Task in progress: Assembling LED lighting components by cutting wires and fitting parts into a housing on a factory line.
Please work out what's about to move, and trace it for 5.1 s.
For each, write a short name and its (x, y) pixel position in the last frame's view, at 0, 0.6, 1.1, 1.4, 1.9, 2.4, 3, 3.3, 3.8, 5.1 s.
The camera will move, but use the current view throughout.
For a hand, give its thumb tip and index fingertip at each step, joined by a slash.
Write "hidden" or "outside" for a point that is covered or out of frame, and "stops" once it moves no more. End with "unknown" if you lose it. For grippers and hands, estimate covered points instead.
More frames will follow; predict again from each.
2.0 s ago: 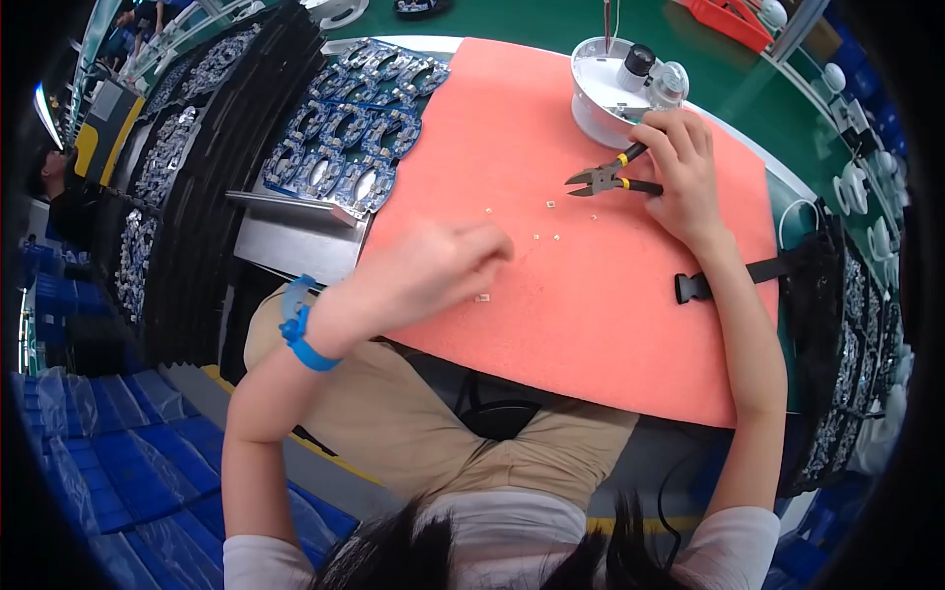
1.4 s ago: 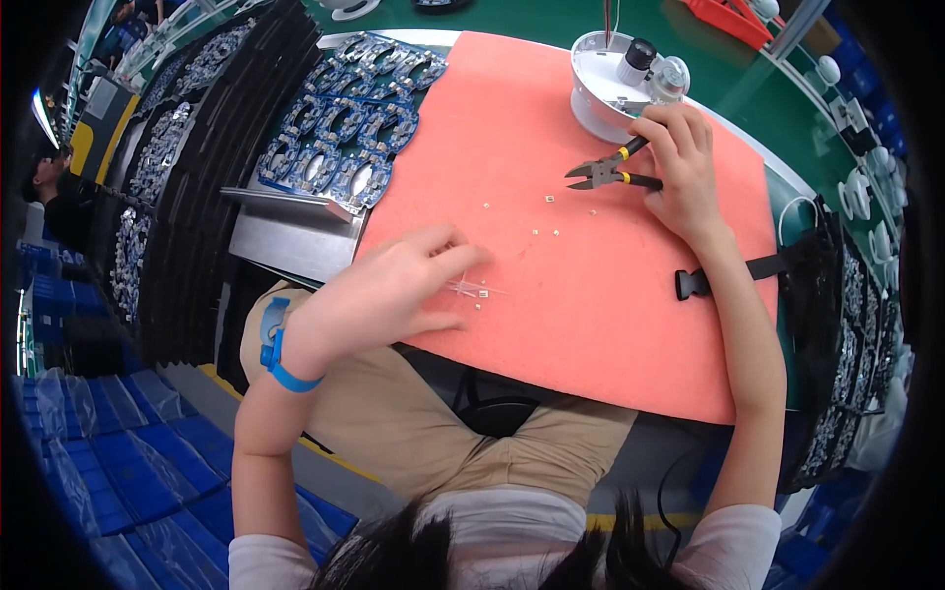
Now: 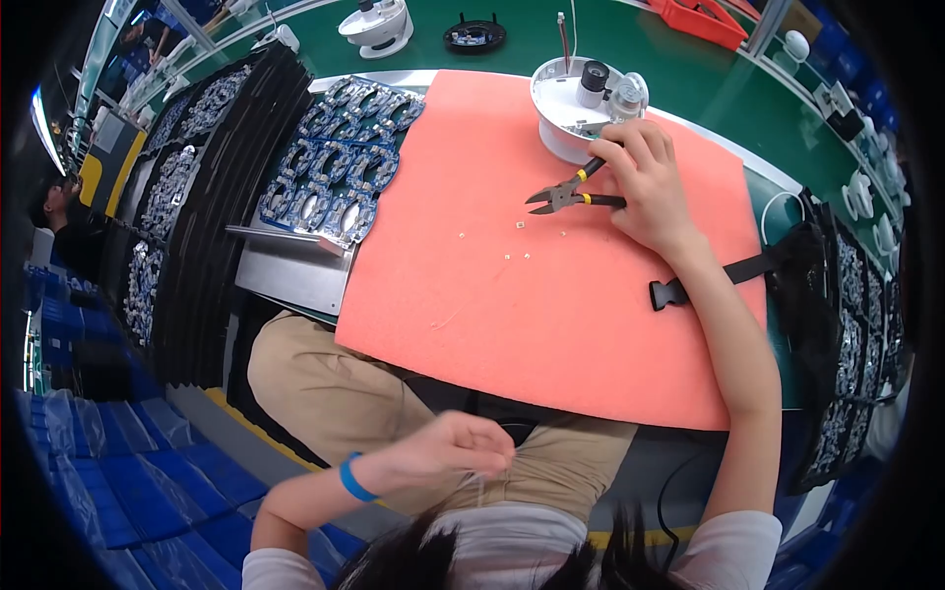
small white plastic scraps: (517, 255) (517, 255) (517, 255) (517, 255) (517, 255) (524, 250) (520, 230) hidden hidden hidden
left hand: (501, 464)/(511, 459) (536, 443)/(550, 437) (449, 342)/(443, 319) (448, 312)/(439, 302) (517, 262)/(508, 238) (517, 262)/(521, 244) (512, 244)/(508, 235) (507, 451)/(516, 449) (486, 395)/(489, 378) (457, 227)/(451, 224)

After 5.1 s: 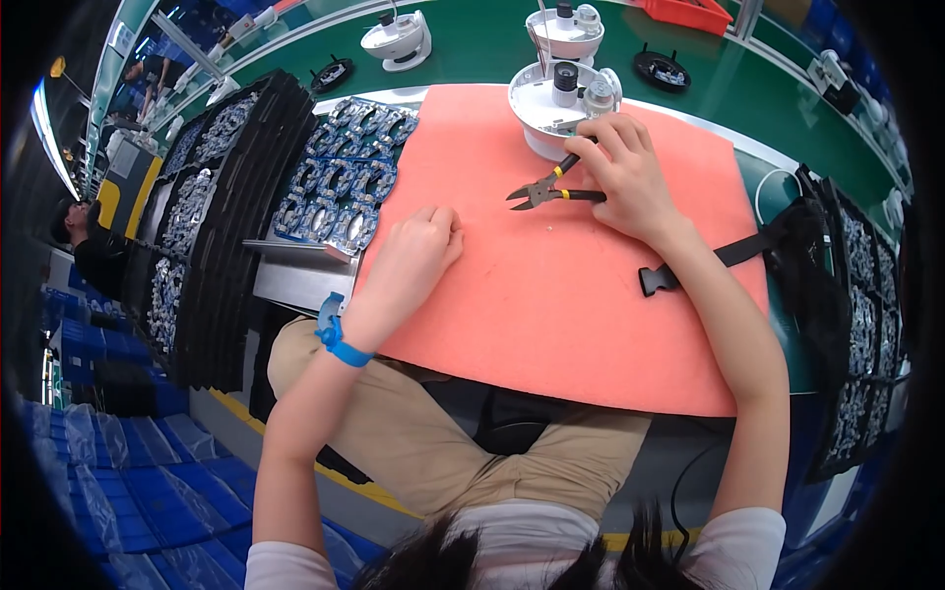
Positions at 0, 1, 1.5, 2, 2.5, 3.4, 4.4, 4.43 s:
yellow and black cutting pliers: hidden (534, 192) (533, 188) (539, 189) (553, 240) (529, 102) (595, 108) (592, 131)
white round housing with wires: (560, 106) (560, 106) (560, 106) (565, 106) (542, 142) (691, 54) stops
left hand: (454, 233)/(448, 230) (535, 272)/(532, 247) (540, 243)/(533, 233) (519, 430)/(521, 422) (525, 441)/(521, 428) (487, 130)/(480, 129) (455, 156)/(447, 159) (455, 172)/(447, 174)

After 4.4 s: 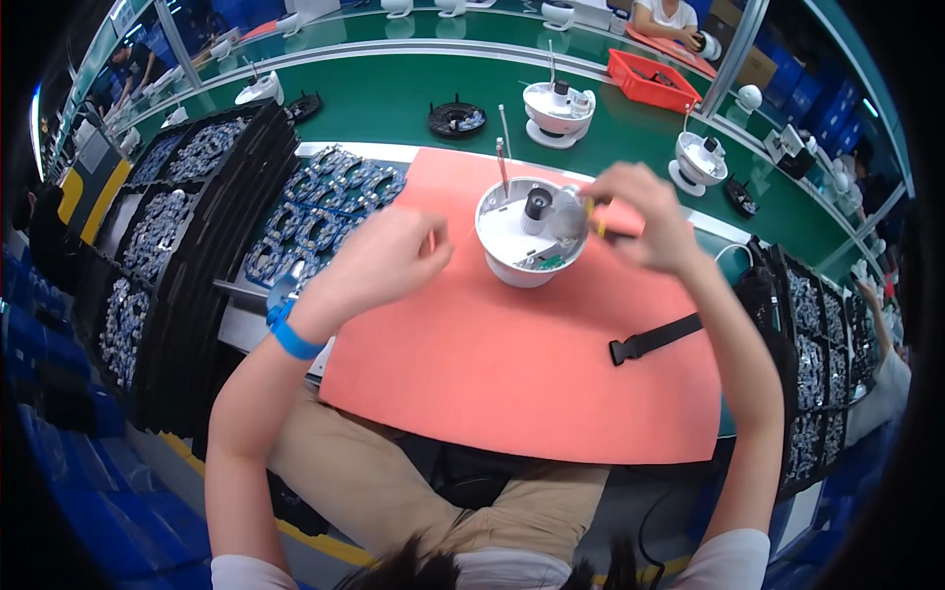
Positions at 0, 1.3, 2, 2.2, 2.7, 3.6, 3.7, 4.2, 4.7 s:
yellow and black cutting pliers: (576, 214) (702, 156) (758, 147) (669, 223) (607, 337) (537, 279) (539, 279) (544, 279) (545, 315)
white round housing with wires: (700, 159) (700, 159) (739, 143) (652, 167) (524, 273) (524, 273) (524, 273) (524, 273) (541, 240)
left hand: (443, 241)/(434, 242) (455, 289)/(436, 287) (458, 285)/(440, 283) (460, 278)/(445, 278) (448, 262)/(434, 254) (481, 256)/(474, 252) (480, 255)/(473, 251) (471, 246)/(464, 240) (438, 250)/(432, 251)
right hand: (598, 232)/(585, 199) (711, 181)/(717, 170) (754, 163)/(757, 145) (678, 230)/(679, 208) (601, 327)/(593, 296) (591, 301)/(600, 273) (591, 302)/(602, 272) (592, 292)/(596, 265) (567, 297)/(564, 279)

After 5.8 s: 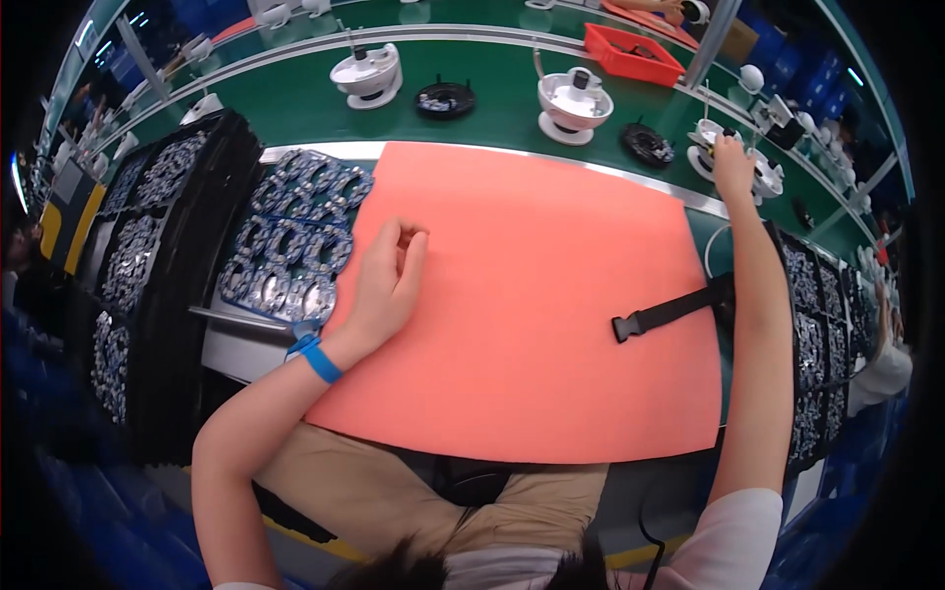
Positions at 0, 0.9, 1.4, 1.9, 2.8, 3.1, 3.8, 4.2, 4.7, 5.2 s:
yellow and black cutting pliers: (710, 150) (530, 386) (542, 325) (505, 300) (506, 384) (505, 378) (412, 108) (418, 109) (536, 101) (544, 137)
white round housing with wires: (712, 147) (501, 313) (498, 308) (498, 308) (501, 301) (499, 295) (422, 88) (414, 100) (454, 100) (454, 100)
white round housing with wires: (366, 75) (366, 75) (366, 75) (366, 75) (366, 75) (366, 75) (366, 75) (366, 75) (541, 84) (570, 102)
left hand: (425, 239)/(423, 237) (433, 306)/(443, 294) (454, 328)/(449, 316) (452, 300)/(435, 293) (404, 297)/(392, 292) (423, 310)/(410, 301) (428, 313)/(413, 306) (430, 319)/(418, 304) (432, 319)/(412, 311) (430, 319)/(408, 313)
right hand: (723, 154)/(721, 146) (567, 361)/(561, 337) (588, 340)/(595, 315) (568, 308)/(581, 310) (540, 358)/(537, 352) (531, 352)/(535, 347) (440, 118)/(428, 103) (451, 116)/(443, 96) (555, 116)/(547, 96) (567, 144)/(564, 136)

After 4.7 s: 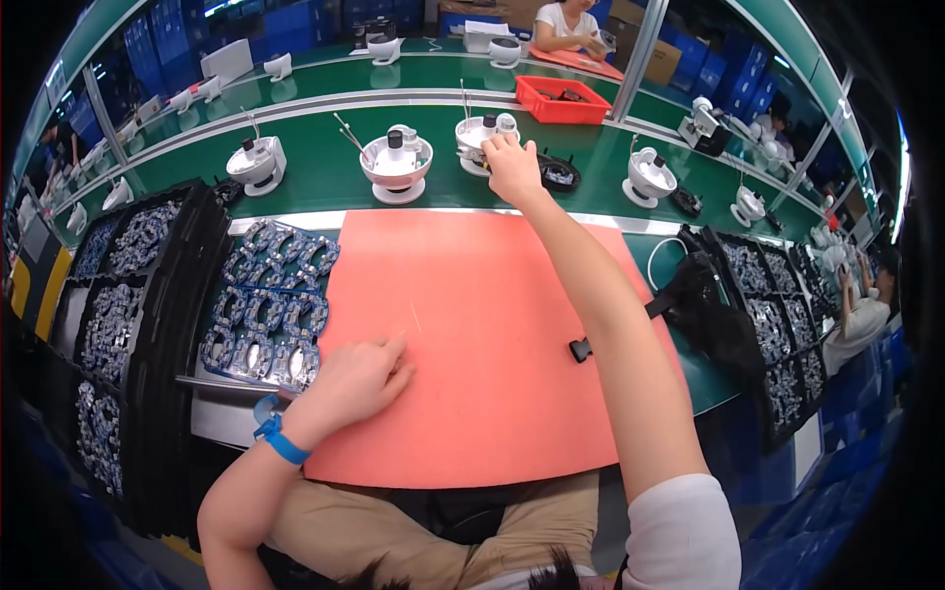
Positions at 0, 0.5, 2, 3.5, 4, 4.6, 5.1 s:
yellow and black cutting pliers: (478, 156) (489, 190) (493, 310) (515, 314) (485, 371) (478, 179) (427, 157)
white round housing with wires: (484, 143) (516, 160) (480, 310) (480, 310) (478, 313) (450, 175) (425, 194)
white round housing with wires: (257, 164) (257, 164) (257, 164) (257, 164) (257, 164) (257, 164) (384, 158)
left hand: (409, 368)/(389, 364) (407, 369)/(386, 366) (441, 294)/(433, 291) (363, 241)/(372, 246) (407, 353)/(395, 351) (424, 348)/(410, 349) (427, 341)/(414, 342)
right hand: (497, 168)/(488, 150) (511, 193)/(508, 186) (531, 327)/(548, 321) (554, 321)/(559, 314) (507, 353)/(507, 351) (498, 181)/(491, 173) (446, 168)/(437, 151)

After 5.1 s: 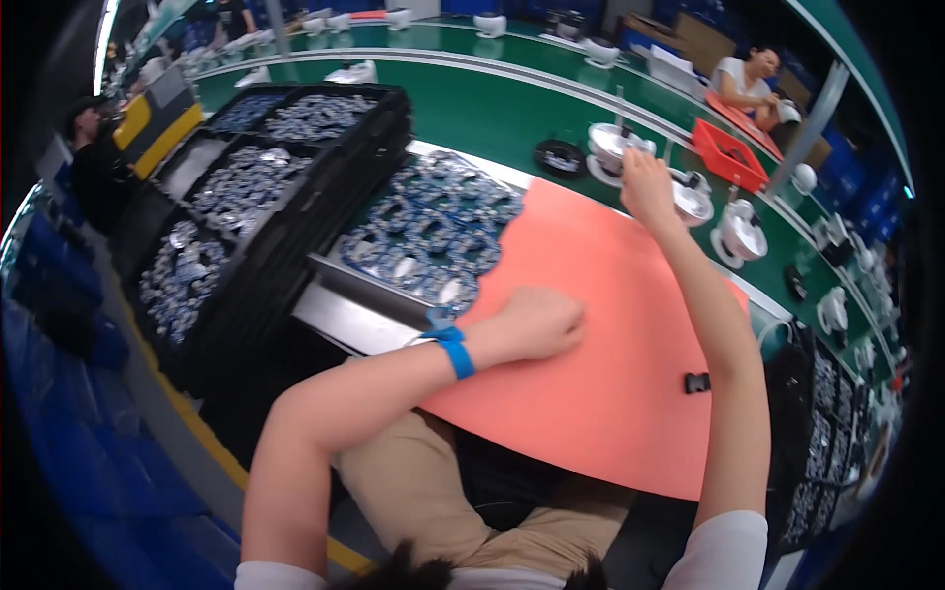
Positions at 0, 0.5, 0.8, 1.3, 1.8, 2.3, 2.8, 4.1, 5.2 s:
yellow and black cutting pliers: (617, 162) (630, 168) (643, 325) (671, 291) (700, 256) (633, 248) (615, 251) (647, 290) (637, 202)
white round housing with wires: (616, 150) (641, 152) (632, 281) (622, 295) (622, 295) (622, 295) (622, 295) (637, 243) (677, 187)
left hand: (574, 328)/(560, 323) (579, 330)/(563, 326) (573, 334)/(563, 322) (563, 332)/(555, 320) (576, 277)/(558, 279) (589, 252)/(570, 260) (586, 248)/(568, 257) (547, 322)/(526, 314) (535, 318)/(516, 317)
right hand: (630, 179)/(628, 161) (648, 183)/(643, 174) (657, 325)/(656, 314) (654, 309)/(684, 267) (697, 294)/(696, 281) (678, 261)/(671, 228) (655, 254)/(652, 225) (664, 281)/(668, 263) (630, 220)/(638, 206)

